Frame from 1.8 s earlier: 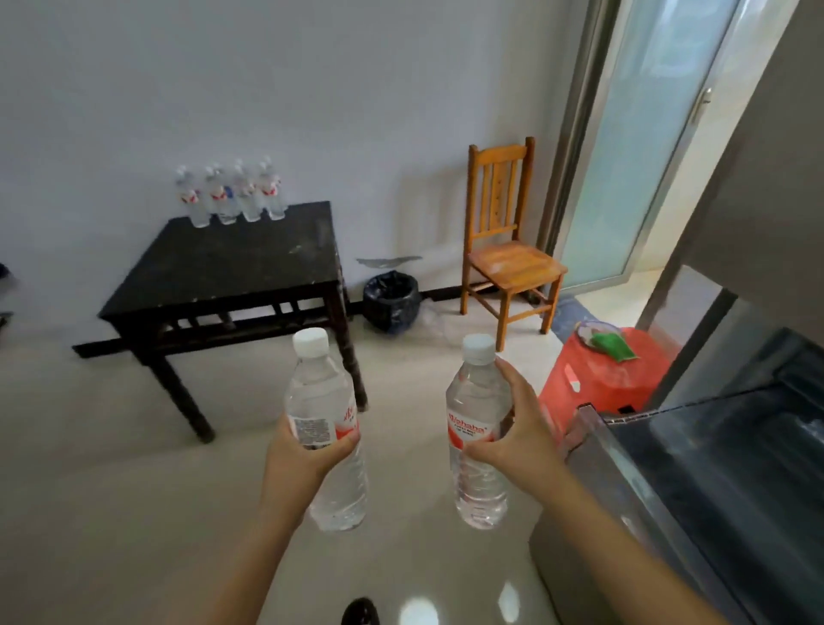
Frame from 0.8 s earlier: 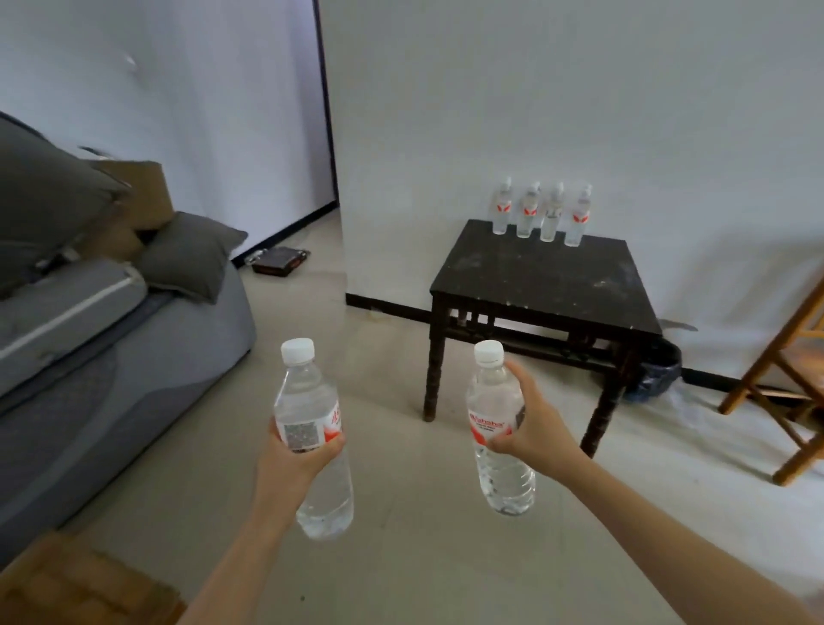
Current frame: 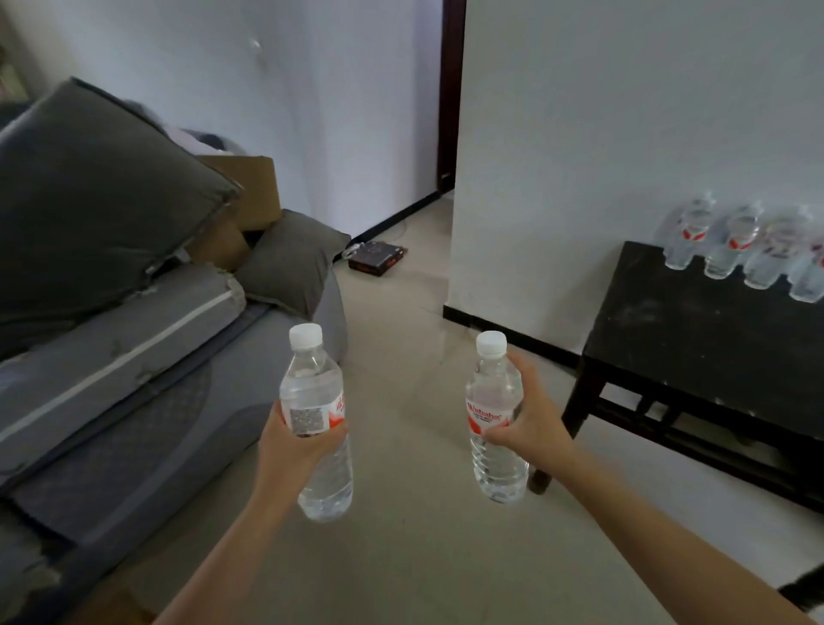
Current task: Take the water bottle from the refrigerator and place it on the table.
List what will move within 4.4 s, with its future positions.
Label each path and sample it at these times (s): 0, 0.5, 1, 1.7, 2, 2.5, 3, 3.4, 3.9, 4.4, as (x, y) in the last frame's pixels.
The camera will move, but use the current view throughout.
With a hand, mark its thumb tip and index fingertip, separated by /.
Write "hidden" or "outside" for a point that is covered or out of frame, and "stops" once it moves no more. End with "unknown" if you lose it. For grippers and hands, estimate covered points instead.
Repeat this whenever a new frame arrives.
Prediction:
clear water bottle with red and white label: (317, 425) (333, 295) (401, 277) (478, 228) (518, 218) (604, 220) (659, 231) (661, 230) (681, 235) (695, 230)
clear water bottle with red and white label: (497, 419) (456, 316) (509, 321) (563, 267) (596, 258) (649, 285) (721, 281) (743, 266) stops
left hand: (347, 428)/(318, 401) (349, 301)/(338, 284) (416, 281)/(406, 267) (492, 226)/(482, 226) (529, 219)/(523, 212) (611, 226)/(612, 218) (668, 237)/(665, 225) (668, 238)/(666, 225) (686, 244)/(689, 228) (695, 243)/(705, 234)
right hand: (476, 433)/(496, 351) (431, 314)/(457, 262) (484, 307)/(516, 271) (545, 250)/(574, 227) (580, 239)/(614, 217) (637, 262)/(686, 245) (706, 257)/(758, 246) (727, 246)/(775, 235) (739, 219)/(788, 210) (705, 214)/(717, 216)

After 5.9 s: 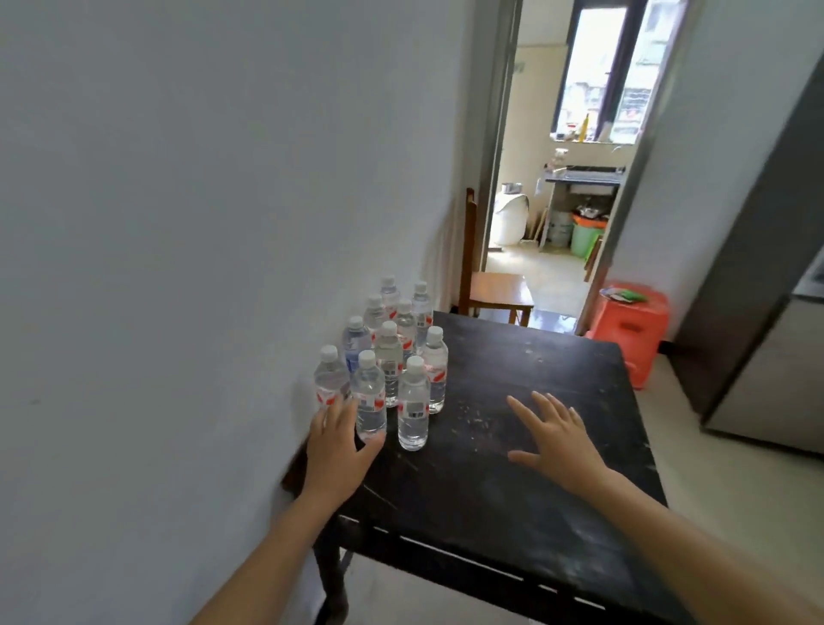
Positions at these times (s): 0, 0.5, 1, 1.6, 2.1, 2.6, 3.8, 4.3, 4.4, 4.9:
left hand: (389, 423)/(357, 389) (672, 516)/(645, 465) outside outside outside outside outside outside outside outside
right hand: (504, 442)/(509, 384) outside unknown

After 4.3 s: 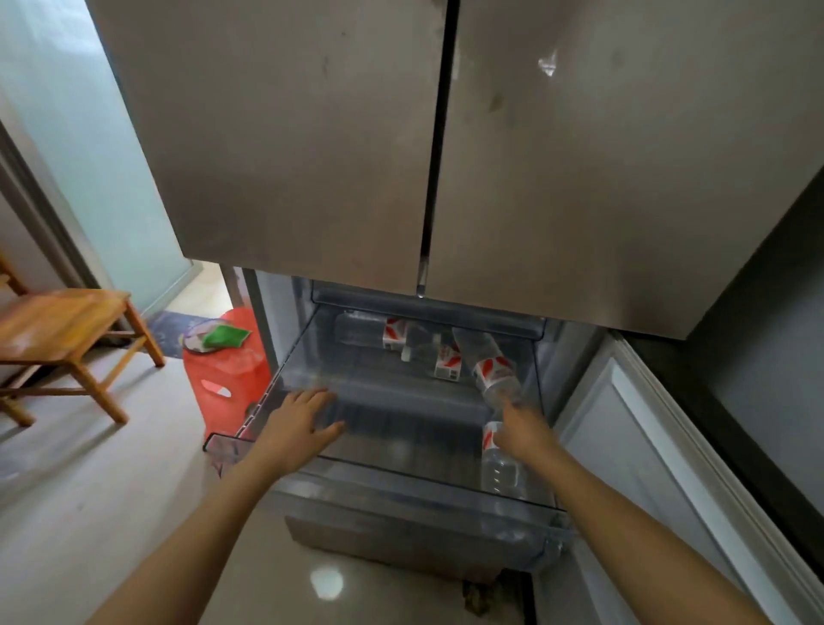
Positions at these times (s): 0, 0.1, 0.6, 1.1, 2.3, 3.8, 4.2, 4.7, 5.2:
clear water bottle with red and white label: (489, 369) (488, 368) (485, 370) (494, 400) (526, 435) (421, 407) (334, 563) outside hidden
clear water bottle with red and white label: (502, 466) (502, 466) (502, 466) (502, 466) (462, 418) (240, 444) outside hidden hidden
left hand: (348, 422)/(335, 390) (339, 426)/(331, 394) (344, 423)/(339, 408) (399, 427)/(391, 415) (492, 417)/(473, 387) (289, 431)/(217, 368) outside unknown
right hand: (494, 430)/(498, 396) (494, 426)/(500, 397) (487, 409)/(487, 392) (511, 350)/(511, 347) (532, 384)/(543, 366) (406, 412)/(455, 317) (282, 624)/(320, 459) outside unknown

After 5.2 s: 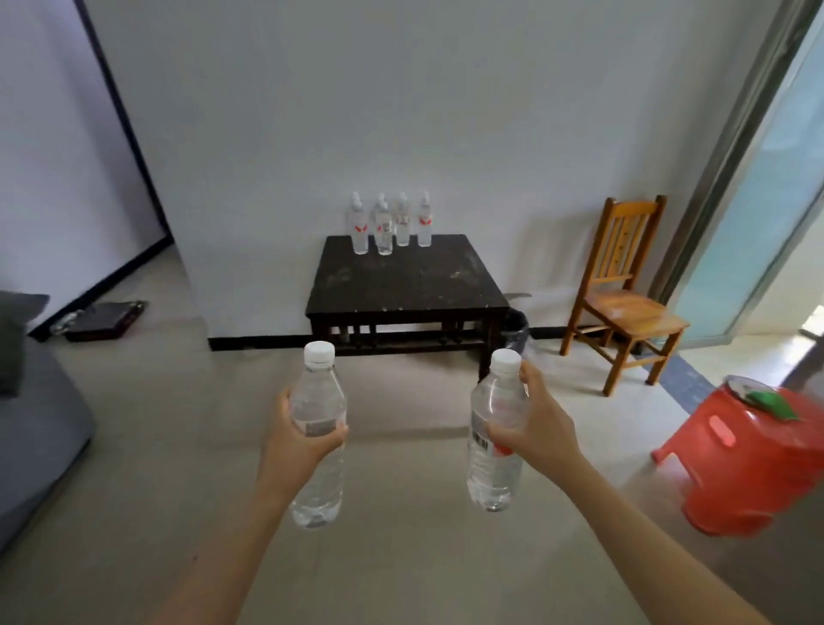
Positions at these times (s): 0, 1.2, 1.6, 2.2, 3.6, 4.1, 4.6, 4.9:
clear water bottle with red and white label: (497, 432) (226, 279) (215, 249) (267, 215) (381, 231) (417, 237) (423, 227) (421, 231)
clear water bottle with red and white label: (317, 436) (110, 298) (119, 251) (202, 209) (369, 216) (401, 223) stops
left hand: (346, 429)/(310, 391) (126, 290)/(98, 274) (131, 243)/(109, 228) (209, 201)/(199, 195) (368, 216)/(373, 202) (402, 224)/(401, 213) (409, 229)/(401, 217) (408, 229)/(400, 218)
right hand: (470, 419)/(508, 360) (201, 268)/(219, 241) (194, 236)/(216, 214) (252, 204)/(269, 190) (374, 219)/(394, 208) (409, 226)/(428, 216) (415, 219)/(431, 209) (412, 223)/(428, 215)

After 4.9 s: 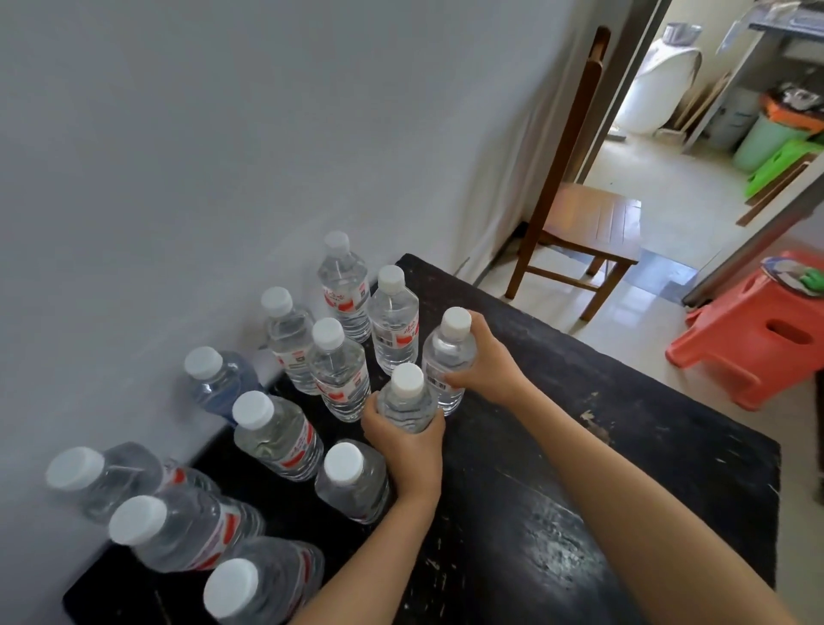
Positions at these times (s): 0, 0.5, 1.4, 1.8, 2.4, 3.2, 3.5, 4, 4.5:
left hand: (443, 402)/(389, 385) (442, 412)/(379, 394) outside/(408, 527) outside unknown
right hand: (433, 372)/(450, 312) (432, 377)/(451, 320) (540, 561)/(560, 494) outside unknown

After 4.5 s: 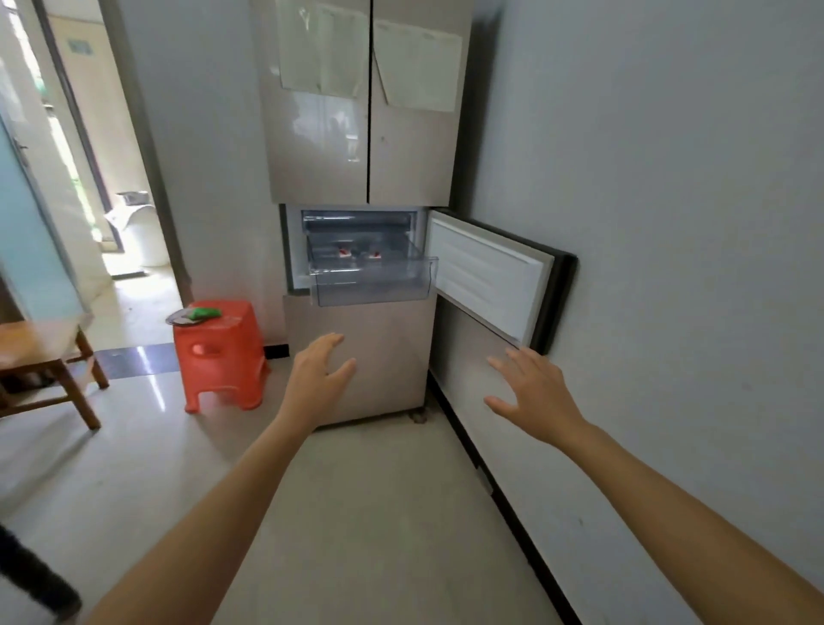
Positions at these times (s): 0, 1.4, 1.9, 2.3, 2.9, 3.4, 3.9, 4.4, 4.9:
left hand: (351, 363)/(339, 336) (338, 270)/(331, 261) (342, 258)/(332, 258) (333, 258)/(325, 250) (338, 259)/(326, 264) (340, 250)/(329, 259) (343, 267)/(338, 254) (340, 266)/(339, 250) (353, 277)/(348, 263)
right hand: (485, 392)/(489, 349) (395, 273)/(396, 260) (387, 257)/(386, 249) (375, 256)/(375, 248) (378, 263)/(369, 248) (371, 262)/(366, 258) (383, 253)/(392, 245) stops

